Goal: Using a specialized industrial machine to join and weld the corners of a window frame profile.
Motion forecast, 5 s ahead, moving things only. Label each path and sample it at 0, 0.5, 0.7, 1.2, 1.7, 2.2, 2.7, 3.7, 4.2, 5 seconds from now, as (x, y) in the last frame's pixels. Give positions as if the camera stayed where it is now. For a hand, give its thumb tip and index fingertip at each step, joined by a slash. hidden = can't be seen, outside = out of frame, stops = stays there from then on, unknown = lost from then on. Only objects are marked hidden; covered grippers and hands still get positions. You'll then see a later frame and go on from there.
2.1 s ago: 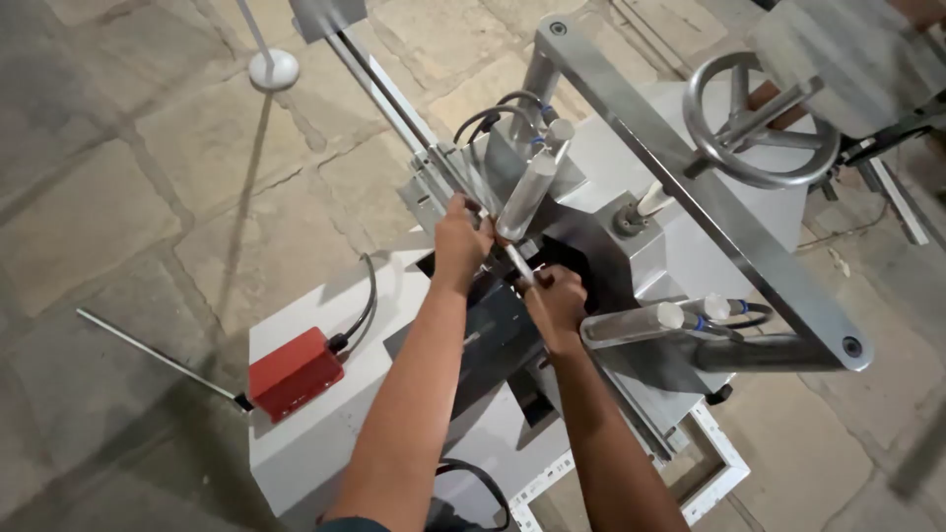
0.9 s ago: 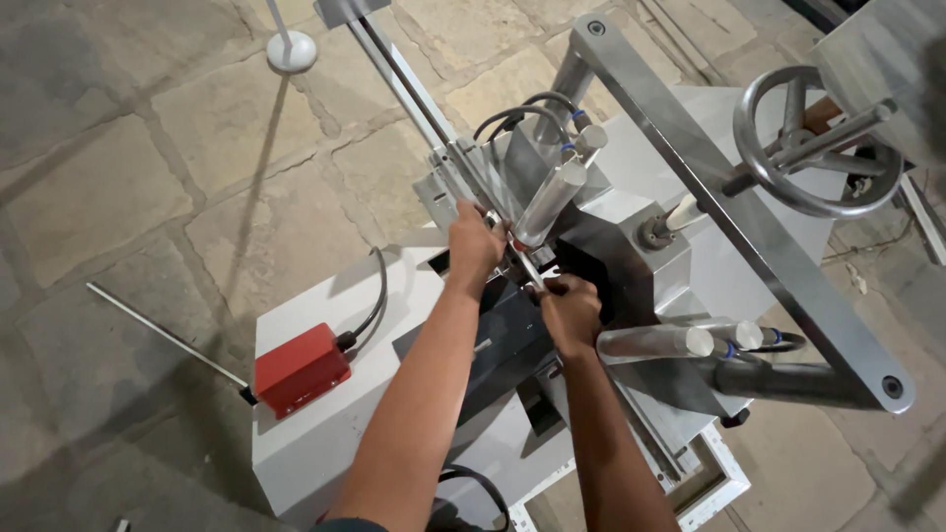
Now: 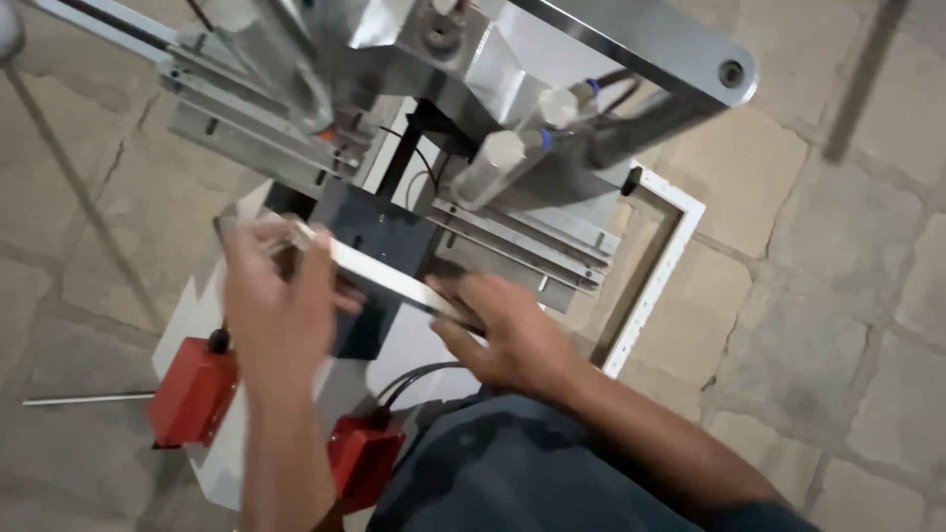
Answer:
short white PVC profile strip with black gasket: (377, 275) (691, 285) (710, 289) (712, 280) (694, 273) (617, 276) (597, 287) (583, 308) stops
left hand: (323, 233)/(304, 234) (553, 289)/(544, 245) (566, 270)/(543, 212) (586, 244)/(552, 199) (562, 258)/(546, 212) (571, 286)/(561, 280) (552, 282)/(542, 263) (551, 288)/(546, 293) (555, 283)/(553, 292) (553, 284)/(549, 299)
right hand: (441, 329)/(437, 281) (705, 307)/(708, 290) (726, 317)/(727, 305) (726, 304)/(730, 297) (714, 299)/(719, 275) (644, 299)/(644, 276) (621, 309)/(625, 288) (609, 335)/(613, 311) stops

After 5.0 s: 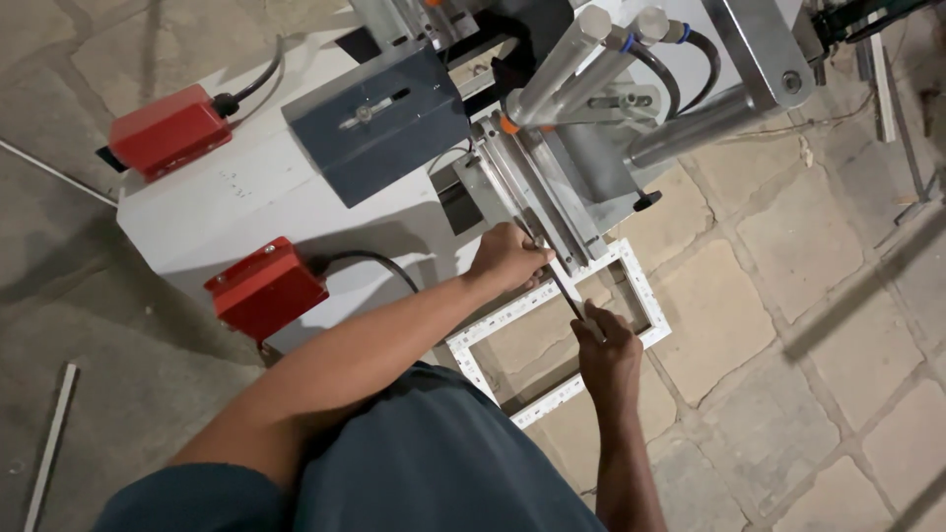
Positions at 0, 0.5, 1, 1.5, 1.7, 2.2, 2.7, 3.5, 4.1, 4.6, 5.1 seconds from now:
short white PVC profile strip with black gasket: (569, 290) (570, 290) (572, 289) (576, 290) (611, 304) (677, 374) (663, 360) (630, 311) (574, 283) stops
left hand: (554, 253)/(541, 265) (556, 253)/(543, 267) (556, 254)/(544, 266) (562, 254)/(546, 261) (614, 290)/(580, 268) (706, 420)/(698, 353) (690, 432)/(672, 367) (640, 328)/(623, 279) (553, 246)/(542, 247) (558, 246)/(544, 257) (565, 246)/(549, 262)
right hand: (577, 323)/(590, 304) (581, 321)/(591, 303) (579, 325)/(593, 305) (587, 327)/(601, 309) (610, 335)/(619, 315) (650, 349)/(657, 337) (659, 355)/(648, 325) (641, 363)/(636, 318) (579, 315)/(598, 304) stops

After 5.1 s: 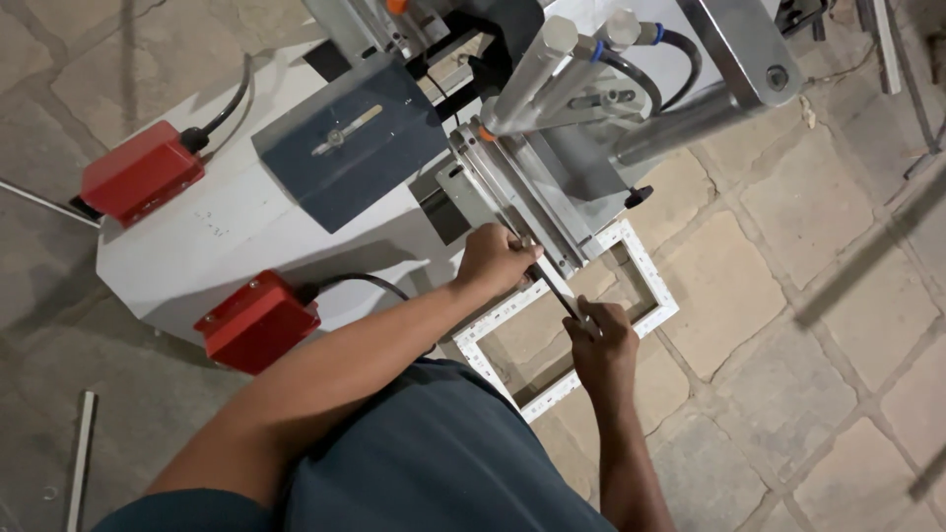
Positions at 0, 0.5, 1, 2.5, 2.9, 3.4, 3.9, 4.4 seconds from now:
short white PVC profile strip with black gasket: (559, 288) (562, 282) (562, 278) (574, 271) (556, 299) (293, 327) (196, 385) (202, 376)
left hand: (543, 248)/(528, 266) (547, 242)/(530, 255) (546, 238)/(528, 249) (559, 239)/(531, 248) (540, 273)/(525, 258) (327, 343)/(332, 334) (235, 382)/(222, 376) (245, 377)/(233, 379)
right hand: (568, 321)/(582, 302) (572, 315)/(587, 296) (570, 310)/(588, 296) (589, 301)/(599, 284) (567, 333)/(580, 316) (438, 322)/(430, 316) (254, 370)/(243, 363) (262, 370)/(264, 369)

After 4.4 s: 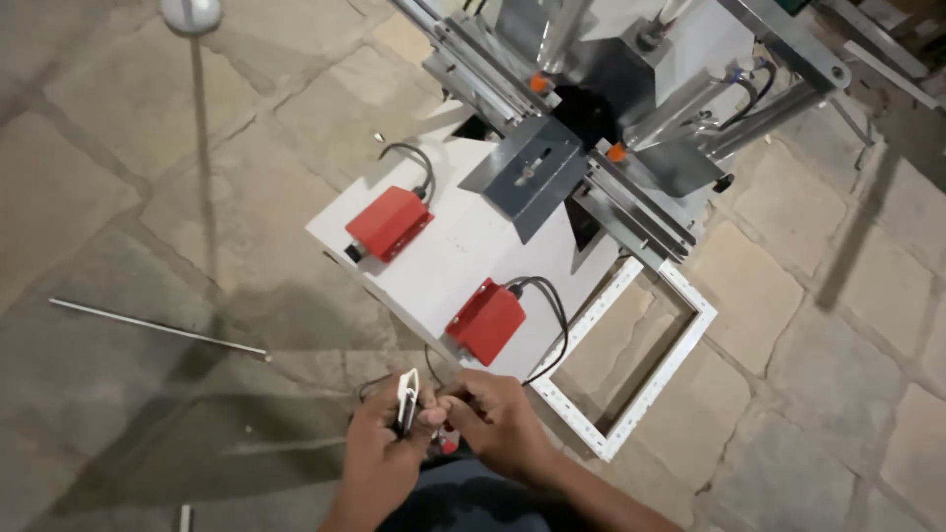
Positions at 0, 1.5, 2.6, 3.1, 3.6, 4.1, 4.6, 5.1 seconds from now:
short white PVC profile strip with black gasket: (406, 405) outside hidden hidden (309, 494) outside (187, 475) (270, 297)
left hand: (442, 405)/(430, 408) outside outside unknown
right hand: (448, 403)/(447, 404) outside unknown

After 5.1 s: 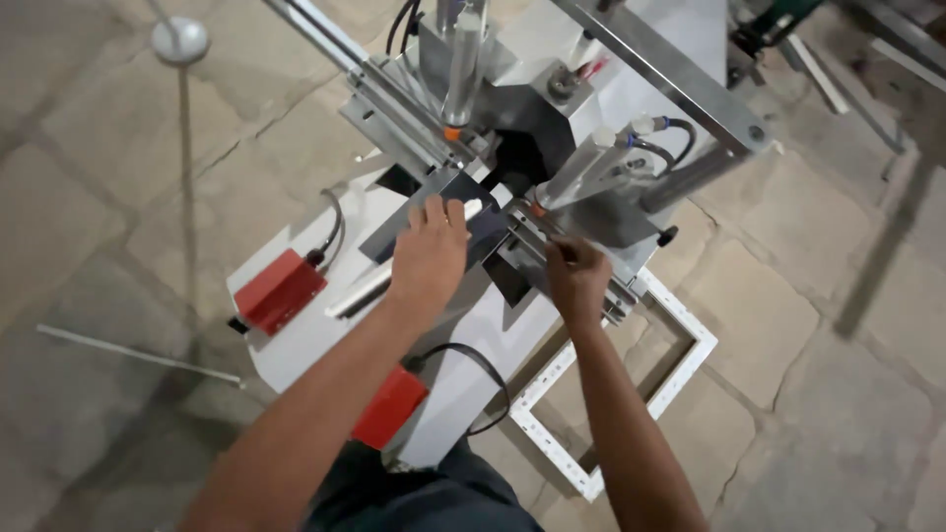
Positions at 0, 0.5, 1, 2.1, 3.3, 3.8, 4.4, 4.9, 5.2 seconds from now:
short white PVC profile strip with black gasket: (405, 262) (424, 264) (426, 266) (422, 267) (422, 264) (423, 264) (423, 262) (408, 253) (407, 252)
left hand: (467, 236)/(450, 216) (484, 236)/(453, 195) (485, 237)/(461, 202) (483, 236)/(457, 204) (482, 234)/(456, 203) (483, 232)/(457, 203) (485, 236)/(461, 204) (473, 225)/(452, 206) (473, 223)/(452, 202)
right hand: (549, 244)/(553, 238) (537, 226)/(543, 213) (544, 219)/(545, 213) (532, 240)/(531, 230) (536, 231)/(540, 238) (532, 228)/(529, 224) (544, 229)/(547, 238) (564, 224)/(563, 223) (553, 227)/(559, 212)

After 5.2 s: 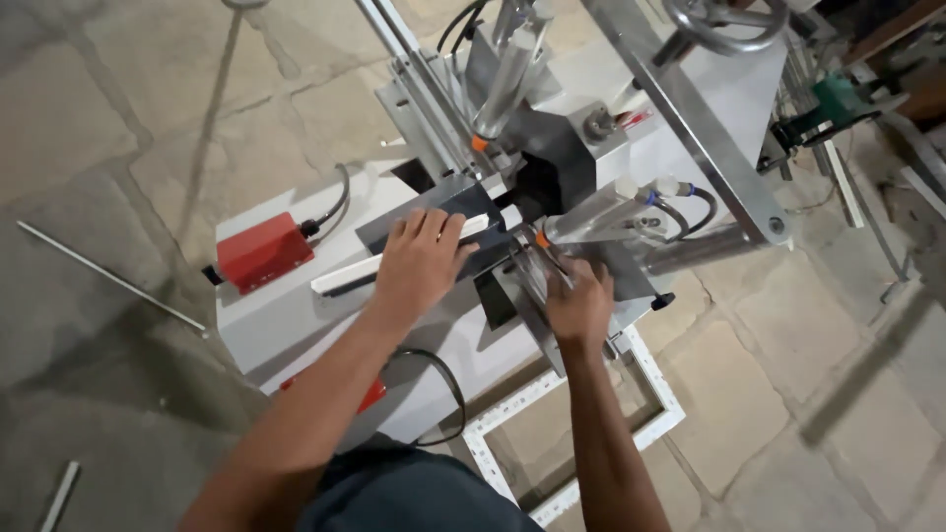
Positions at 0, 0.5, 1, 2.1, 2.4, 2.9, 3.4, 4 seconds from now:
short white PVC profile strip with black gasket: (399, 257) (652, 343) (612, 345) (579, 333) (620, 345) (593, 326) (594, 324) (576, 308)
left hand: (476, 248)/(461, 221) (608, 321)/(601, 294) (574, 292)/(579, 289) (543, 315)/(567, 304) (548, 315)/(566, 303) (543, 301)/(566, 282) (553, 308)/(567, 285) (548, 259)/(534, 249)
right hand: (554, 275)/(565, 261) (623, 361)/(621, 358) (611, 369)/(624, 360) (595, 370)/(598, 357) (619, 387)/(628, 358) (606, 363)/(608, 336) (603, 356)/(607, 336) (592, 351)/(589, 337)

